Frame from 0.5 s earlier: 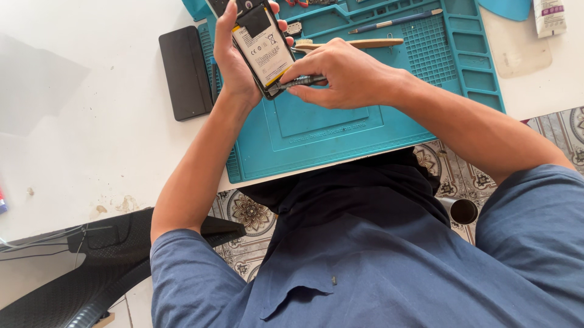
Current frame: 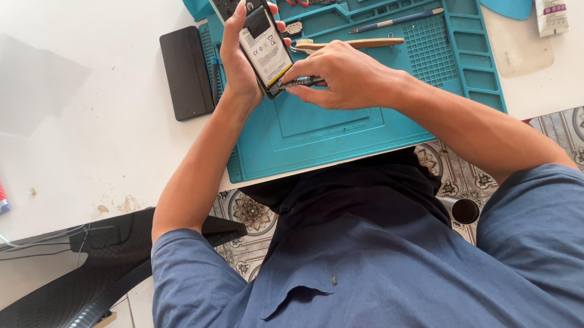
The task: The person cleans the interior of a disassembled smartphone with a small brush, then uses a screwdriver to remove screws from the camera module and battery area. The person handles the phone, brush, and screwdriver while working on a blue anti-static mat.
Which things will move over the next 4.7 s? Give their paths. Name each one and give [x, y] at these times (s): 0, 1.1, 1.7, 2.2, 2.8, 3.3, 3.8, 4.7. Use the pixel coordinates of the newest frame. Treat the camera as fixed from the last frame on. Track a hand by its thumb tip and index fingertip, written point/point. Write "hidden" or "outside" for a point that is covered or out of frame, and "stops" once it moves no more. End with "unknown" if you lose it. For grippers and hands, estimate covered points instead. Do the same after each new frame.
opened smartphone with exposed battery: [261, 42] [259, 43] [261, 41] [261, 42] [262, 41] [263, 39] [264, 40] [218, 28]
gray precision screwdriver: [305, 81] [305, 88] [303, 88] [304, 89] [308, 86] [307, 86] [318, 71] hidden
left hand: [235, 13]/[270, 10] [234, 15]/[265, 14] [234, 14]/[267, 12] [236, 14]/[269, 13] [237, 14]/[270, 10] [238, 13]/[272, 10] [239, 9]/[270, 11] [178, 9]/[213, 1]
right hand: [295, 94]/[284, 82] [293, 99]/[304, 85] [296, 103]/[284, 73] [301, 106]/[280, 70] [302, 104]/[286, 64] [304, 100]/[290, 68] [314, 81]/[314, 66] [306, 69]/[279, 54]

